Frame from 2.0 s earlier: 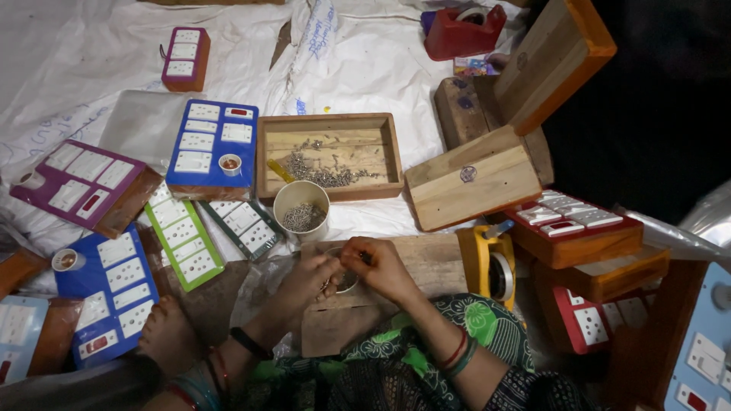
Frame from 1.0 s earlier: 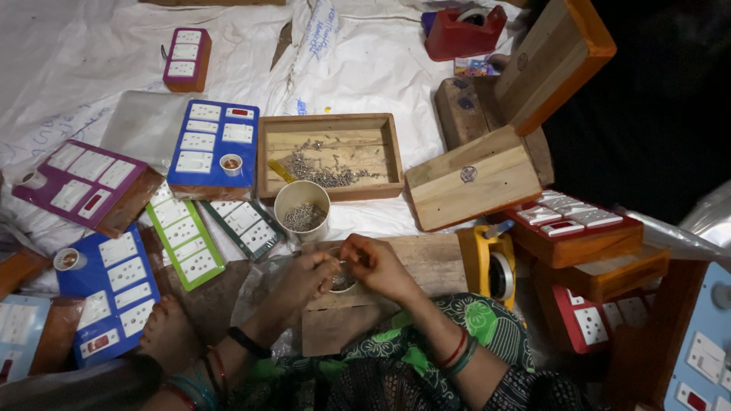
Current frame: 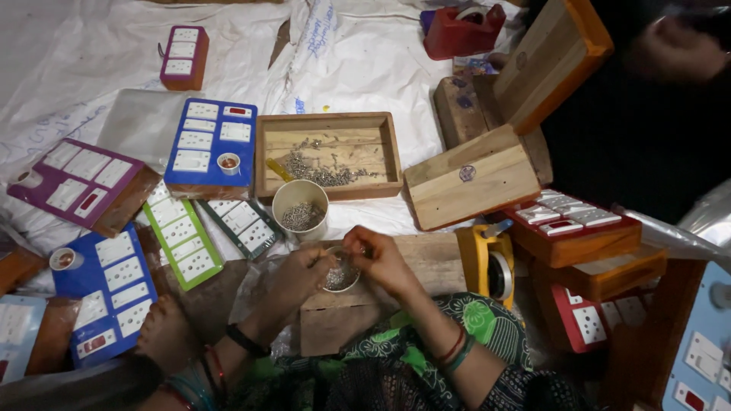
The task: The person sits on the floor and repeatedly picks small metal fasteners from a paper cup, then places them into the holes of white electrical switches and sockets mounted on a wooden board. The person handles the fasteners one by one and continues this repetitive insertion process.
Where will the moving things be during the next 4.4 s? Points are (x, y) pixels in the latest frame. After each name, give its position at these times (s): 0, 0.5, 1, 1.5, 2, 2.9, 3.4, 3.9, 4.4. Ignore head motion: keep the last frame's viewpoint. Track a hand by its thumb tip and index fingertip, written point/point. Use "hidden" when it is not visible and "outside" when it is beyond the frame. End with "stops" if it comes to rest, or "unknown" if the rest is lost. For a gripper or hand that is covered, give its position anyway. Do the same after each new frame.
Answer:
handful of small metal screws: (316, 264) (317, 264) (316, 264) (324, 279) (325, 295) (321, 281) (315, 262) stops
left hand: (346, 247)/(345, 265) (343, 249)/(345, 259) (344, 246)/(348, 256) (337, 236)/(355, 250) (333, 236)/(348, 250) (346, 241)/(356, 259) (345, 241)/(354, 249) (346, 242)/(345, 258) (346, 244)/(341, 259)
right hand: (339, 262)/(327, 247) (335, 268)/(322, 252) (329, 260)/(321, 254) (326, 264)/(323, 258) (319, 286)/(323, 277) (335, 245)/(332, 243) (332, 259)/(327, 249) stops

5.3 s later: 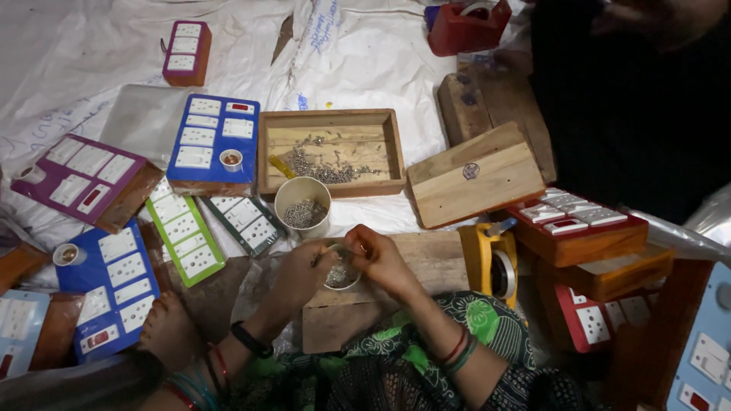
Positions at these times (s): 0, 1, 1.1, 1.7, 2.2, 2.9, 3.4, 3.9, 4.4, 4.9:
handful of small metal screws: (315, 261) (316, 265) (317, 265) (325, 276) (329, 286) (336, 277) (319, 267) stops
left hand: (346, 242)/(346, 245) (348, 242)/(344, 248) (348, 243)/(348, 252) (343, 248)/(350, 236) (341, 247)/(355, 231) (350, 246)/(361, 245) (345, 248)/(348, 273) (347, 241)/(353, 258) (349, 244)/(349, 247) (348, 240)/(352, 237)
right hand: (340, 258)/(330, 242) (332, 255)/(323, 245) (329, 255)/(321, 249) (331, 247)/(327, 242) (325, 260)/(322, 253) (325, 254)/(323, 243) (325, 259)/(319, 256) (332, 267)/(324, 254) (339, 260)/(330, 247) (334, 272)/(318, 251)

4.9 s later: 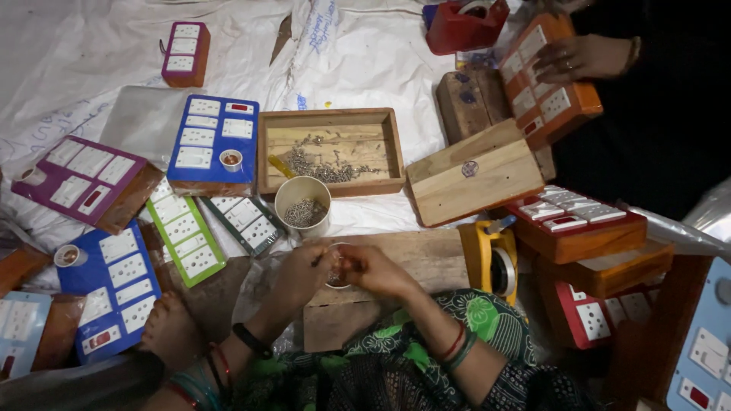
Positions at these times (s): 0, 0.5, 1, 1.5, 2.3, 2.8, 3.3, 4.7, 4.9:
handful of small metal screws: (316, 260) (313, 261) (315, 261) (315, 261) (324, 279) (324, 278) (326, 278) (314, 262) (316, 262)
left hand: (349, 237)/(353, 234) (346, 239)/(348, 242) (345, 242)/(346, 242) (346, 239)/(346, 240) (330, 232)/(353, 246) (333, 232)/(352, 255) (346, 247)/(349, 263) (346, 243)/(342, 259) (347, 244)/(343, 255)
right hand: (335, 269)/(320, 249) (333, 265)/(322, 248) (336, 271)/(323, 251) (333, 260)/(323, 249) (315, 278)/(316, 270) (323, 261)/(319, 261) (325, 261)/(326, 256) (337, 263)/(325, 246) (336, 268)/(321, 253)

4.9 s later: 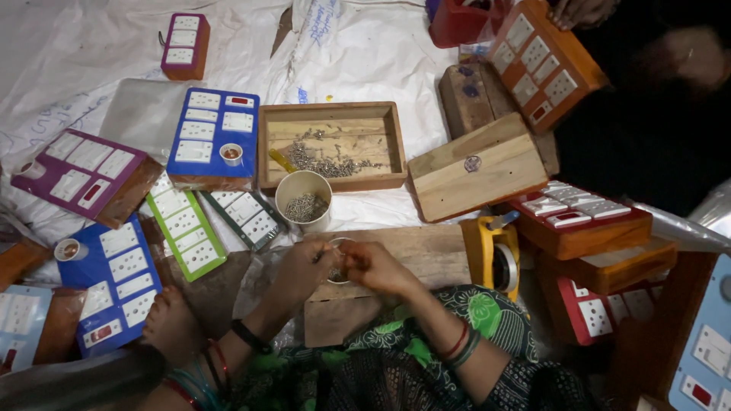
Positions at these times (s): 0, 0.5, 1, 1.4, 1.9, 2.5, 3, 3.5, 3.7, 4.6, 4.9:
handful of small metal screws: (318, 257) (315, 258) (318, 257) (318, 256) (318, 257) (316, 258) (322, 275) stops
left hand: (349, 239)/(344, 250) (347, 240)/(343, 250) (349, 241)/(345, 248) (352, 238)/(346, 246) (352, 237)/(345, 241) (351, 237)/(346, 238) (342, 240)/(355, 251) (349, 227)/(357, 235) (348, 232)/(356, 226) (345, 233)/(358, 253) (347, 234)/(358, 250)
right hand: (338, 263)/(323, 248) (340, 259)/(328, 244) (336, 262)/(324, 245) (338, 258)/(326, 242) (337, 262)/(325, 247) (335, 256)/(324, 243) (339, 244)/(330, 236) (322, 260)/(321, 250) (331, 254)/(324, 250) (327, 242)/(321, 236) (328, 240)/(328, 236)

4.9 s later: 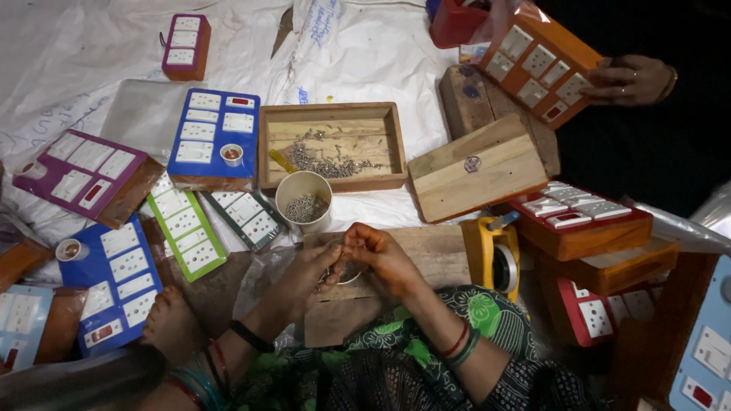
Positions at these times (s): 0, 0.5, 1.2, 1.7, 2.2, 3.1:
handful of small metal screws: (327, 274) (325, 272) (316, 256) stops
left hand: (348, 236)/(359, 251) (346, 233)/(352, 254) (345, 234)/(350, 232) (347, 232)/(345, 243) (344, 232)/(349, 227) (346, 227)/(347, 226)
right hand: (329, 241)/(329, 237) (325, 240)/(324, 245) (331, 256)/(324, 242) (335, 256)/(326, 242) (333, 255)/(327, 246) (323, 253)/(318, 243)

